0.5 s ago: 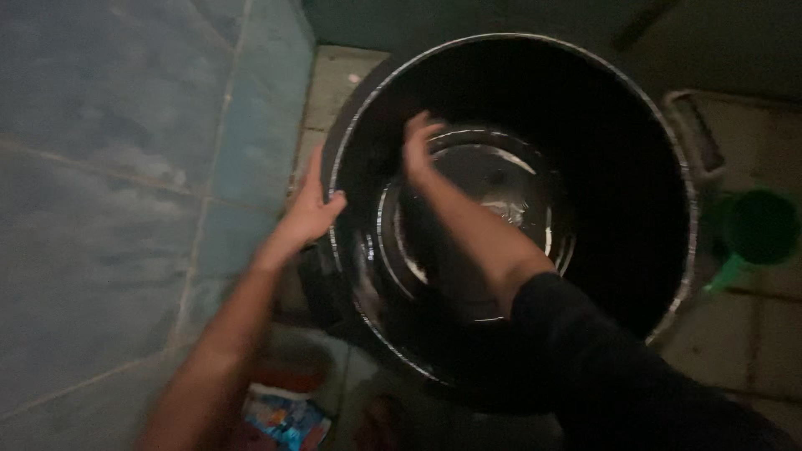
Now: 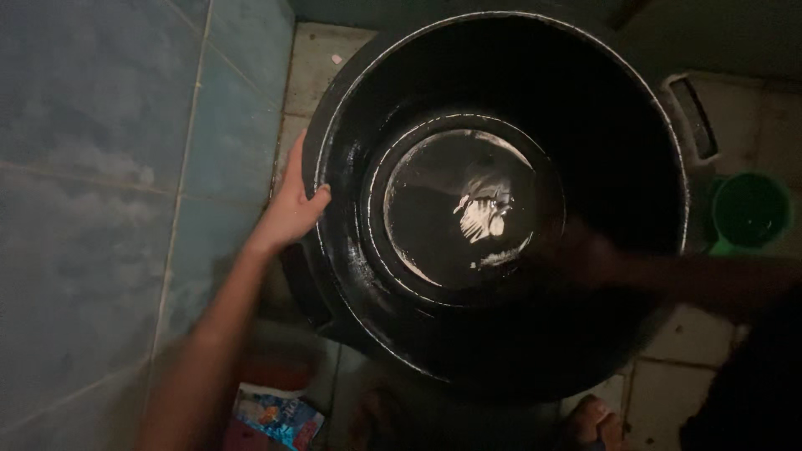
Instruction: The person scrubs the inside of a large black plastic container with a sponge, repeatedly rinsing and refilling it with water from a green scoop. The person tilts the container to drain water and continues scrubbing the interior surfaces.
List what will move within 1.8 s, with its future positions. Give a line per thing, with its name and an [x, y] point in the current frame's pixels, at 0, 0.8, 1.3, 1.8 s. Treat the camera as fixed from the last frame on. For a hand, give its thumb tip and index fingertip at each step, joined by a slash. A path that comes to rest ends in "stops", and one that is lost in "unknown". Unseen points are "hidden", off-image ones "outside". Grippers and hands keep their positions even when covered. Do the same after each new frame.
right hand: [540, 287]/[517, 259] [520, 286]/[495, 263] [421, 164]/[429, 134] [393, 212]/[392, 175]

